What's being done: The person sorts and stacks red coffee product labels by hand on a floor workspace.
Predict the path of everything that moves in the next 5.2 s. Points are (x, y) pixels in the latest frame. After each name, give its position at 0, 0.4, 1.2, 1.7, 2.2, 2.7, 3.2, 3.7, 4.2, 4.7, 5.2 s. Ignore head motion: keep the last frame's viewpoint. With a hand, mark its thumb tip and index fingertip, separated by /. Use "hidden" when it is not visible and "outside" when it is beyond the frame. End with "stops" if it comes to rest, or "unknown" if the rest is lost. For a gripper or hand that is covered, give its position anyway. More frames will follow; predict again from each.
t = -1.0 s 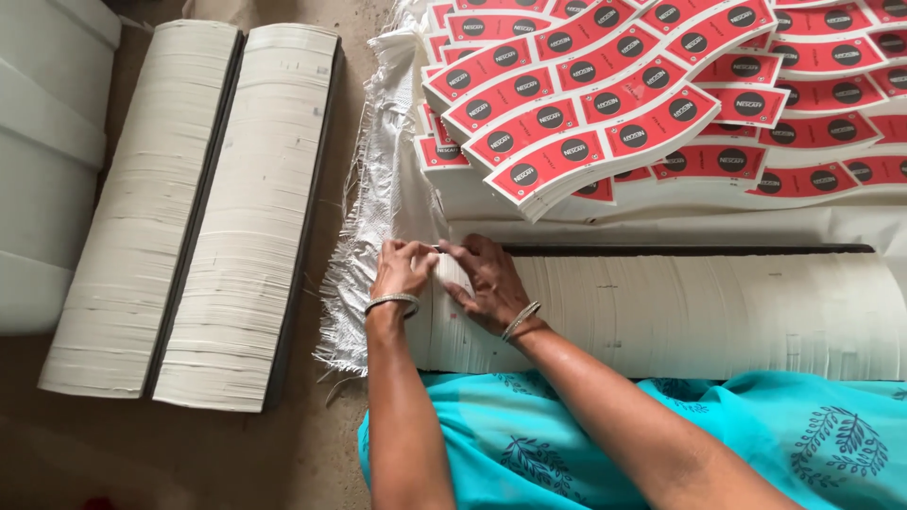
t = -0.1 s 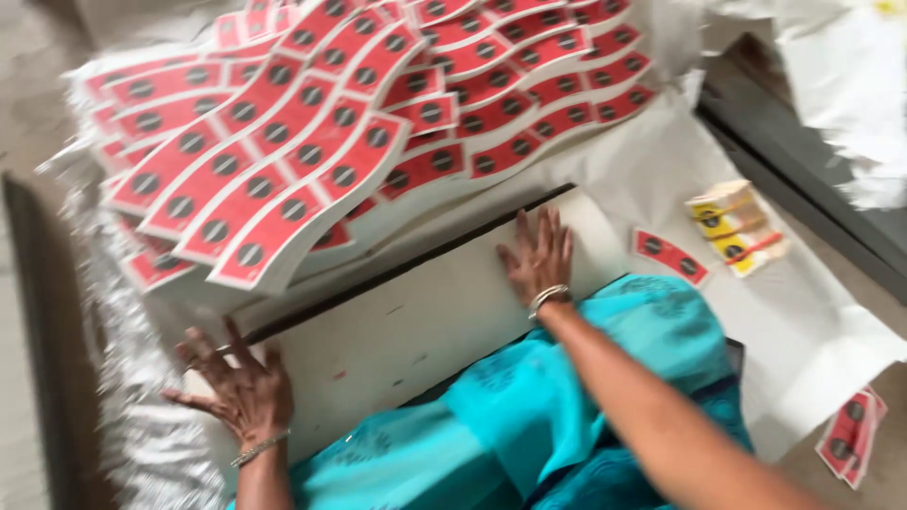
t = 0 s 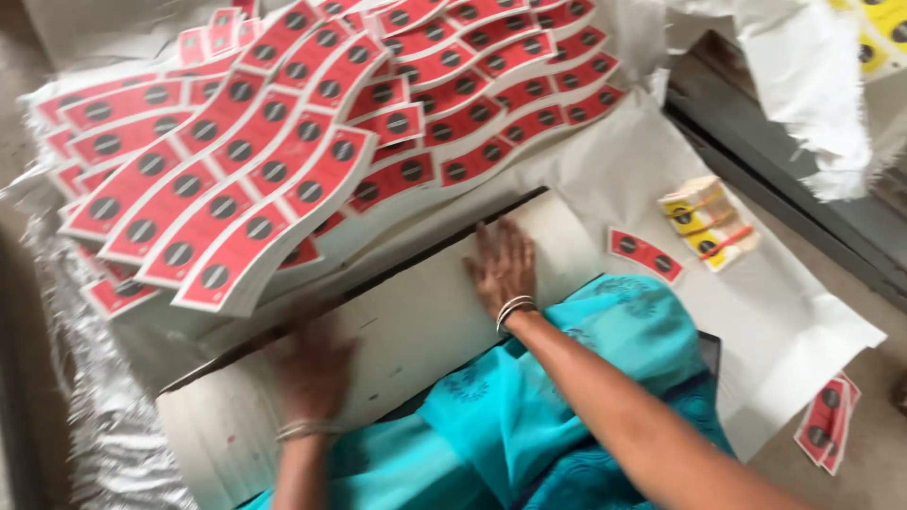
banded bundle of yellow labels: (709, 222) (709, 222) (709, 222) (709, 222) (709, 222) (709, 222) (709, 222) (717, 222) (565, 232) (526, 232) (442, 265)
small stack of red coffee labels: hidden hidden hidden hidden (568, 197) (588, 174) (631, 185) stops
left hand: (353, 344)/(324, 302) (516, 275)/(511, 249) (576, 258)/(578, 225) (573, 257)/(573, 226) (574, 255)/(578, 220) (575, 253)/(579, 217) (572, 277)/(582, 233) (524, 331)/(535, 287) (404, 412)/(419, 397) (171, 449)/(154, 464) (180, 457)/(182, 465)
right hand: (470, 264)/(485, 225) (563, 219)/(562, 209) (556, 198)/(555, 186) (554, 196)/(553, 184) (573, 200)/(585, 204) (608, 179)/(610, 166) (640, 179)/(660, 146) (695, 219)/(739, 168) (558, 274)/(564, 193) (514, 267)/(531, 199) (432, 297)/(413, 242)

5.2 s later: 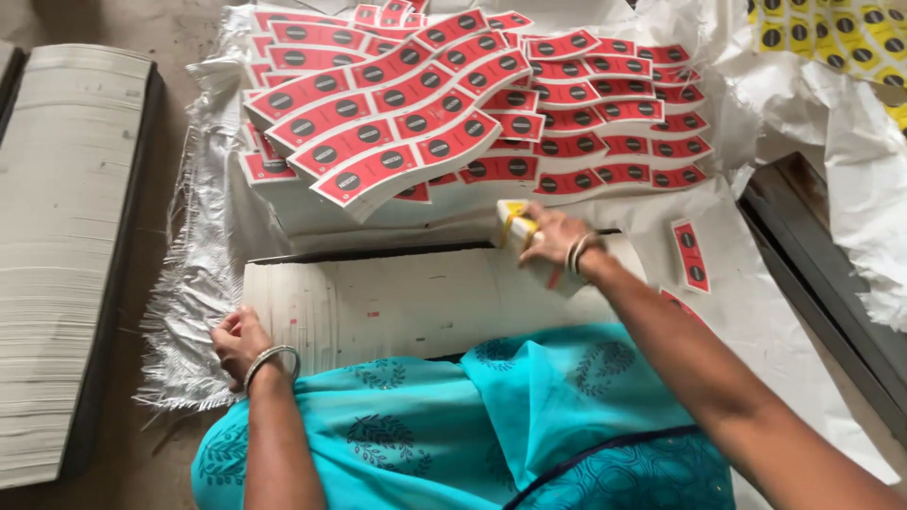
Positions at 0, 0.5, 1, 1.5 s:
banded bundle of yellow labels: (530, 238) (533, 208) (404, 294) (357, 278)
left hand: (248, 308)/(241, 319) (258, 301)/(249, 313) (259, 303)/(258, 310) (234, 299)/(210, 299)
right hand: (521, 256)/(524, 204) (523, 238)/(543, 185) (423, 311)/(404, 258) (385, 299)/(358, 245)

